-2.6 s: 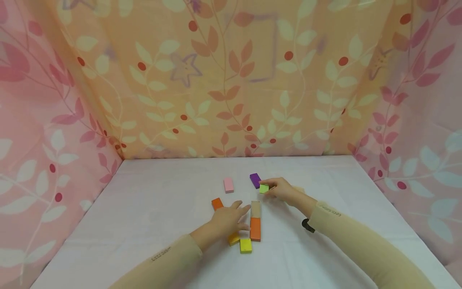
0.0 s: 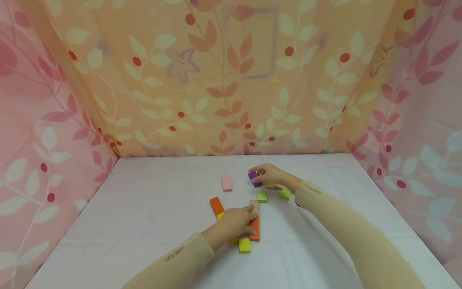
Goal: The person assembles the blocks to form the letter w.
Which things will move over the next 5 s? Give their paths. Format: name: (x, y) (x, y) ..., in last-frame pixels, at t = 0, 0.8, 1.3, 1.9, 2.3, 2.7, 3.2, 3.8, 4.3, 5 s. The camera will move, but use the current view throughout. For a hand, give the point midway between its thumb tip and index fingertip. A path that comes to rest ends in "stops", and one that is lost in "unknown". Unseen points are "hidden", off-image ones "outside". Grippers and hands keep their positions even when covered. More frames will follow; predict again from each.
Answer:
pink block: (227, 183) (233, 181) (237, 179) (254, 176) (272, 196) (275, 211) stops
right hand: (250, 177) (234, 183) (236, 179) (251, 171) (268, 190) (273, 207) stops

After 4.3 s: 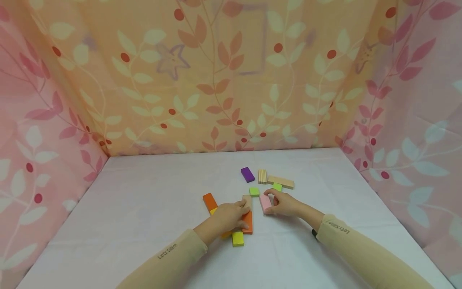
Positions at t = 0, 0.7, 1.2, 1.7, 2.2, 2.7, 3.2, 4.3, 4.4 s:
purple block: (248, 174) (248, 174) (248, 174) (248, 174) (248, 174) (247, 174) (251, 175) (271, 180) (272, 181)
right hand: (263, 204) (263, 203) (263, 202) (260, 179) (249, 170) (245, 174) (249, 175) (268, 176) (269, 176)

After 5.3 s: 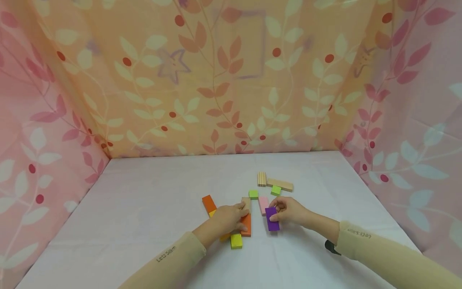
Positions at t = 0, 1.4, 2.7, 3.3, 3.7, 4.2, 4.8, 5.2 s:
light green square block: (276, 190) (276, 190) (276, 196) (283, 199) (286, 221) (284, 236) stops
right hand: (269, 215) (272, 216) (278, 198) (283, 197) (285, 220) (285, 234) (287, 237) (284, 232)

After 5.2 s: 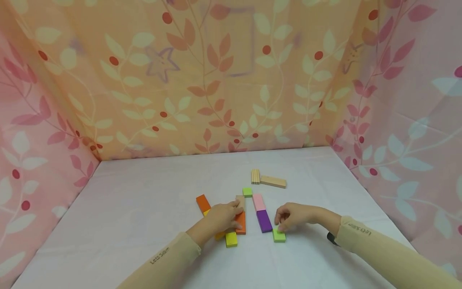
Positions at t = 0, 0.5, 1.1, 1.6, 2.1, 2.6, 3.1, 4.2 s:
long plain wooden block: (274, 181) (274, 181) (271, 181) (275, 181) (292, 190) (293, 200) (288, 213) (289, 218)
left hand: (242, 221) (243, 221) (243, 221) (246, 218) (262, 211) (261, 214) stops
right hand: (278, 229) (272, 189) (263, 177) (272, 182) (284, 183) (289, 193) (285, 207) (280, 195)

